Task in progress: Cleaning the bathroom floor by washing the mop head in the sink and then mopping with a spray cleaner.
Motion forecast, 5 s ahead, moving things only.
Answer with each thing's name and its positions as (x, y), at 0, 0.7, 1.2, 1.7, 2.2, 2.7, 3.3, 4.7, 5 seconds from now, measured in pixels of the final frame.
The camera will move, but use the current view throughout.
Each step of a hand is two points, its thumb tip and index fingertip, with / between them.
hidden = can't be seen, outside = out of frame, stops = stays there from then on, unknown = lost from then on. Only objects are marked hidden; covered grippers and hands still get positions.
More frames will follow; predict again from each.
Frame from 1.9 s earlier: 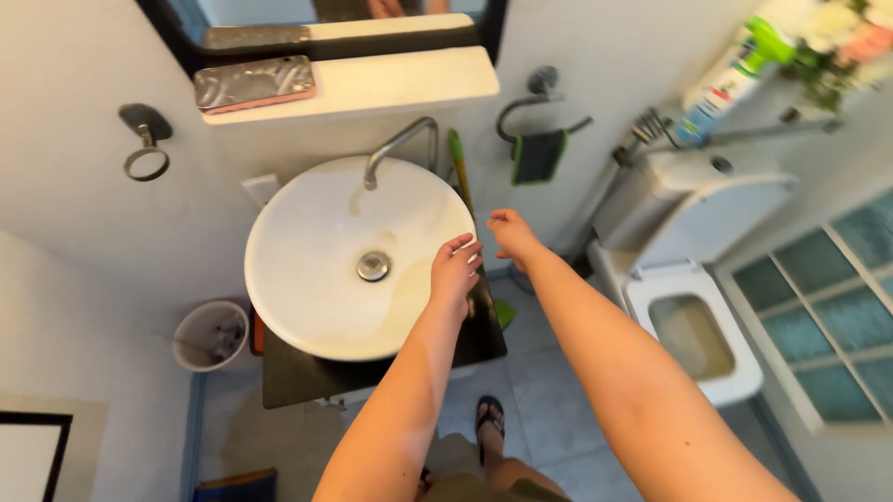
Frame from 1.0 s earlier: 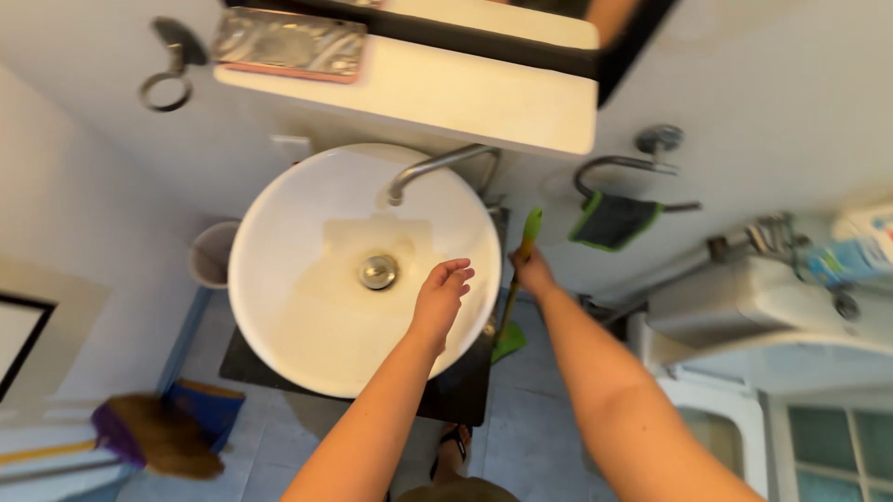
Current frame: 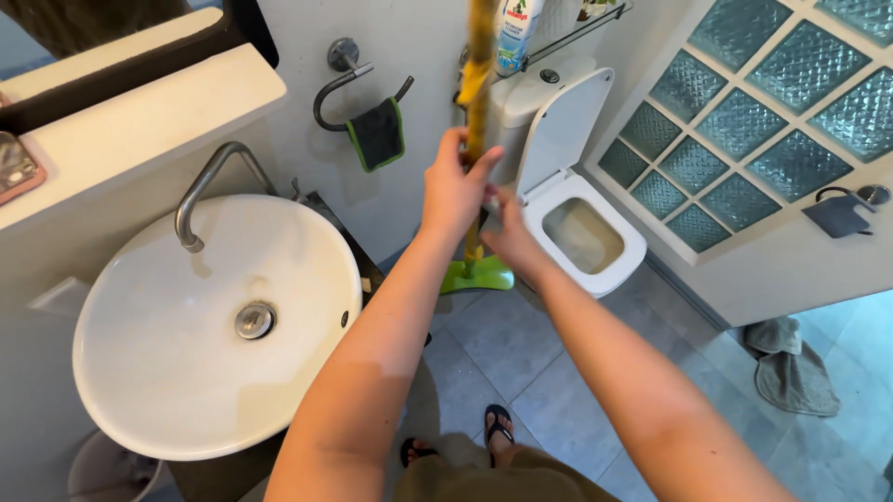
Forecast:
green flat mop with yellow handle: (474, 188) (546, 212) (522, 200) (486, 188) (461, 204) (417, 201) (410, 193) (433, 198) (433, 198)
green and dark gray mop pad: (377, 135) (377, 135) (377, 135) (377, 135) (377, 135) (381, 123) (362, 109) (282, 275) (287, 268)
metal faucet handle: (296, 190) (296, 190) (296, 190) (296, 190) (296, 190) (296, 190) (296, 190) (334, 197) (329, 199)
left hand: (501, 149)/(476, 135) (435, 248)/(450, 242) (444, 237)/(440, 221) (449, 145)/(440, 125) (379, 159)/(361, 151) (371, 135)/(365, 129) (347, 132)/(342, 135) (281, 281)/(268, 275) (270, 258)/(276, 269)
right hand: (481, 230)/(493, 187) (566, 126)/(555, 116) (516, 152)/(525, 139) (468, 212)/(470, 205) (452, 199)/(454, 198) (405, 192)/(409, 193) (383, 155)/(403, 140) (335, 207)/(328, 195) (340, 207)/(324, 191)

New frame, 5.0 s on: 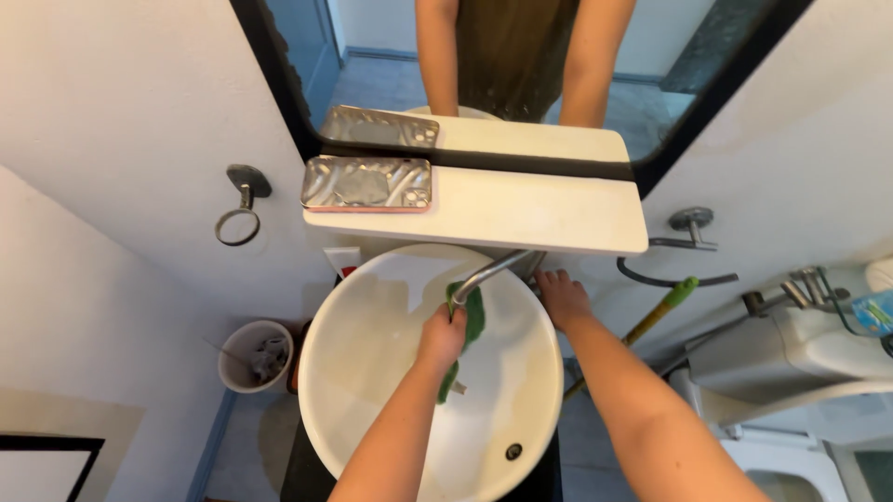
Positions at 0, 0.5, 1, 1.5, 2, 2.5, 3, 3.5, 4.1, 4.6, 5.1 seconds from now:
green and dark gray mop pad: (466, 323) (471, 332) (439, 323) (443, 350) (447, 314) (445, 340) (443, 317) (436, 334) (435, 310) (443, 340) (448, 312)
left hand: (461, 307)/(457, 315) (464, 305)/(455, 290) (391, 299)/(397, 298) (439, 307)/(458, 316) (414, 272)/(424, 274) (441, 303)/(459, 317) (430, 287)/(428, 285) (425, 286)/(445, 296) (420, 280)/(423, 277) (432, 296)/(449, 307) (427, 279)/(444, 283)
right hand: (541, 295)/(538, 270) (558, 292)/(552, 278) (469, 305)/(465, 300) (433, 301)/(439, 303) (467, 316)/(468, 318) (451, 291)/(450, 303) (472, 301)/(469, 305) (434, 283)/(440, 294) (452, 323)/(463, 315) (441, 287)/(444, 288) (474, 304)/(476, 282)

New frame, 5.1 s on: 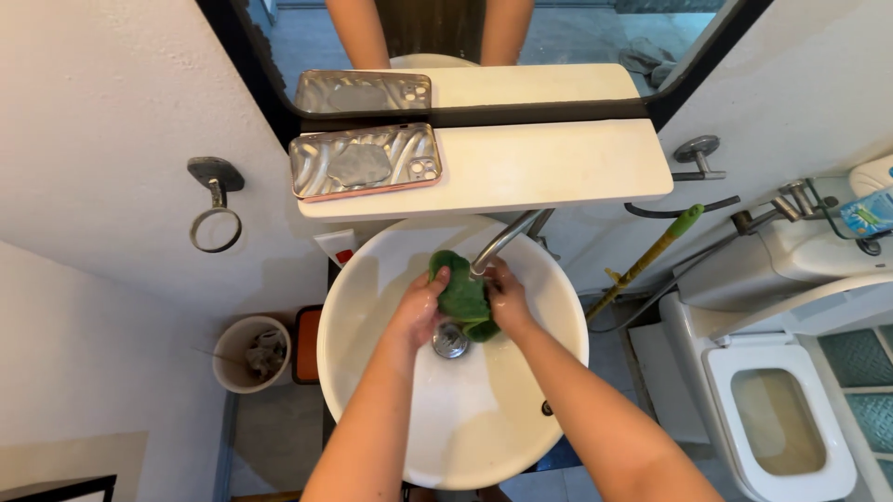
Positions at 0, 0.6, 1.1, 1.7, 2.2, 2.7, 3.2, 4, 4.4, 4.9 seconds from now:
green and dark gray mop pad: (463, 296) (457, 309) (469, 316) (444, 298) (455, 305) (452, 304) (449, 306) (450, 295) (433, 290) (455, 309)
left hand: (439, 266)/(456, 267) (437, 282)/(460, 285) (457, 280)/(471, 296) (427, 277)/(451, 289) (426, 262)/(451, 275) (414, 268)/(447, 277) (428, 265)/(453, 274) (431, 283)/(452, 288) (411, 258)/(417, 258) (442, 275)/(461, 281)
right hand: (488, 283)/(486, 258) (441, 281)/(451, 297) (482, 269)/(488, 283) (431, 274)/(438, 283) (472, 273)/(471, 264) (457, 266)/(456, 266) (458, 275)/(463, 279) (433, 278)/(440, 287) (463, 292)/(470, 282) (464, 266)/(461, 272)

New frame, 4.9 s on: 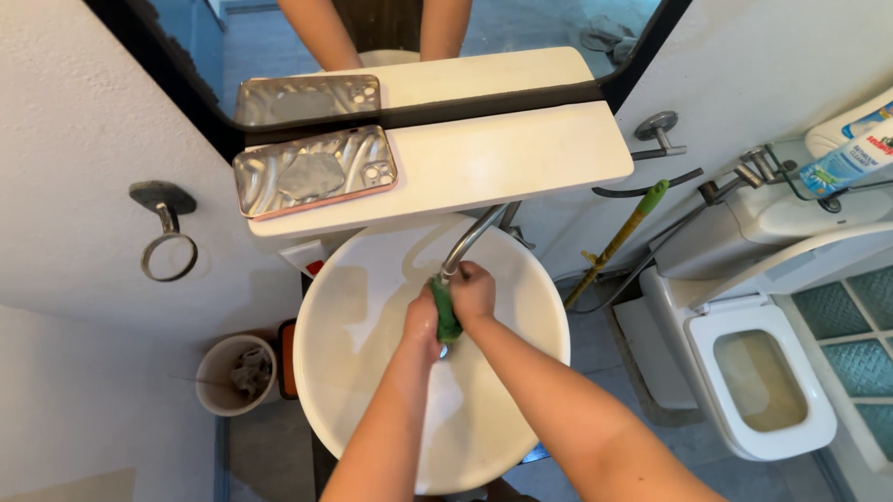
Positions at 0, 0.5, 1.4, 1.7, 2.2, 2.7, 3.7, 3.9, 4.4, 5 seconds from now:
green and dark gray mop pad: (445, 311) (429, 303) (430, 295) (456, 302) (457, 291) (472, 301) (482, 304) (485, 305) (516, 322) (493, 314)
metal faucet handle: (520, 236) (520, 236) (520, 236) (520, 236) (520, 236) (520, 236) (520, 236) (520, 236) (520, 233) (526, 210)
left hand: (429, 278)/(449, 282) (399, 276)/(399, 271) (386, 286)/(381, 281) (441, 313)/(436, 268) (452, 324)/(440, 278) (459, 291)/(458, 288) (516, 375)/(509, 371) (513, 382)/(510, 384) (544, 310)/(551, 292) (513, 300)/(499, 295)
right hand: (450, 266)/(448, 273) (459, 307)/(458, 300) (465, 264)/(467, 275) (453, 310)/(441, 286) (476, 273)/(463, 271) (472, 286)/(485, 283) (444, 317)/(448, 326) (495, 288)/(485, 297) (523, 231)/(518, 244) (513, 185)/(513, 202)

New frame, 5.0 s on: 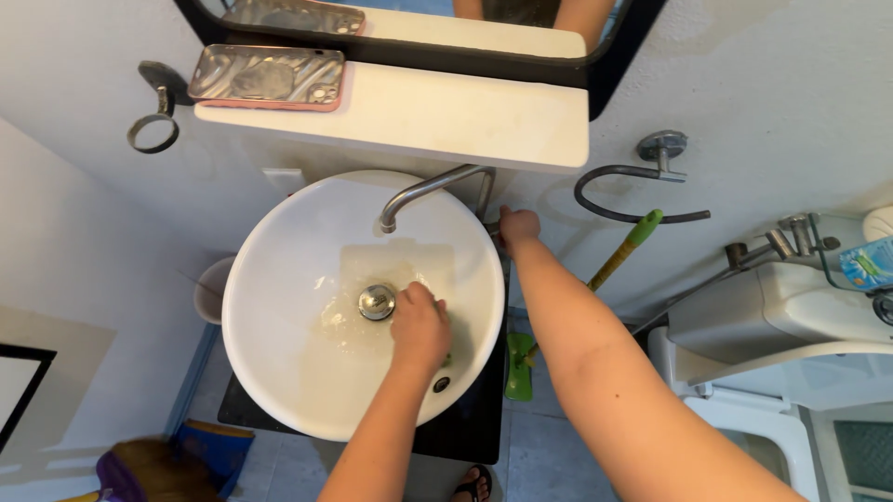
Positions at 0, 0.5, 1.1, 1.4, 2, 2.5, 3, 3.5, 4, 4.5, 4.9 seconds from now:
green flat mop with yellow handle: (593, 284) (593, 284) (604, 401) outside outside hidden hidden outside outside outside outside
green and dark gray mop pad: (441, 321) (441, 299) (542, 360) (597, 425) outside outside outside stops
metal faucet handle: (498, 226) (484, 248) (484, 248) hidden hidden hidden hidden hidden hidden hidden hidden
left hand: (444, 304)/(429, 294) (443, 319)/(434, 293) (568, 332)/(548, 329) (636, 408)/(621, 397) outside outside outside outside outside outside outside
right hand: (503, 203)/(501, 220) (582, 251)/(618, 260) (647, 386)/(649, 386) outside unknown

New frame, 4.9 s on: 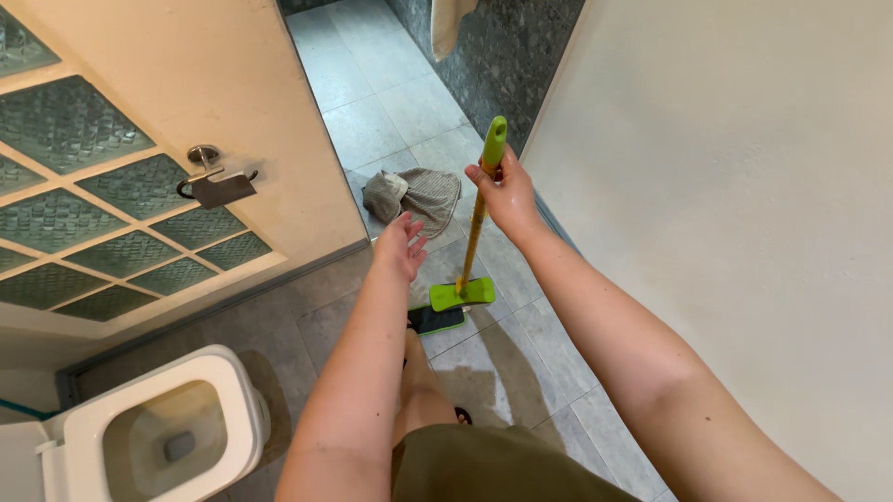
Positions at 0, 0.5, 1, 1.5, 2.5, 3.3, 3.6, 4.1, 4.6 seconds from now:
green flat mop with yellow handle: (477, 216) (440, 239) (429, 251) (426, 252) (424, 259) (288, 355) (235, 403) (210, 478) (121, 453)
green and dark gray mop pad: (437, 318) (437, 318) (437, 318) (428, 305) (426, 311) (354, 349) (326, 392) (321, 402) hidden
left hand: (405, 217)/(410, 214) (410, 228)/(414, 221) (373, 248)/(378, 243) (374, 255)/(380, 249) (380, 269)/(388, 264) (259, 366)/(273, 353) (206, 398)/(222, 381) outside outside
right hand: (467, 168)/(483, 164) (429, 200)/(444, 194) (416, 217)/(431, 211) (412, 218)/(427, 213) (414, 214)/(431, 228) (275, 310)/(288, 323) (196, 343)/(215, 359) (51, 450)/(95, 444) (36, 481)/(65, 469)

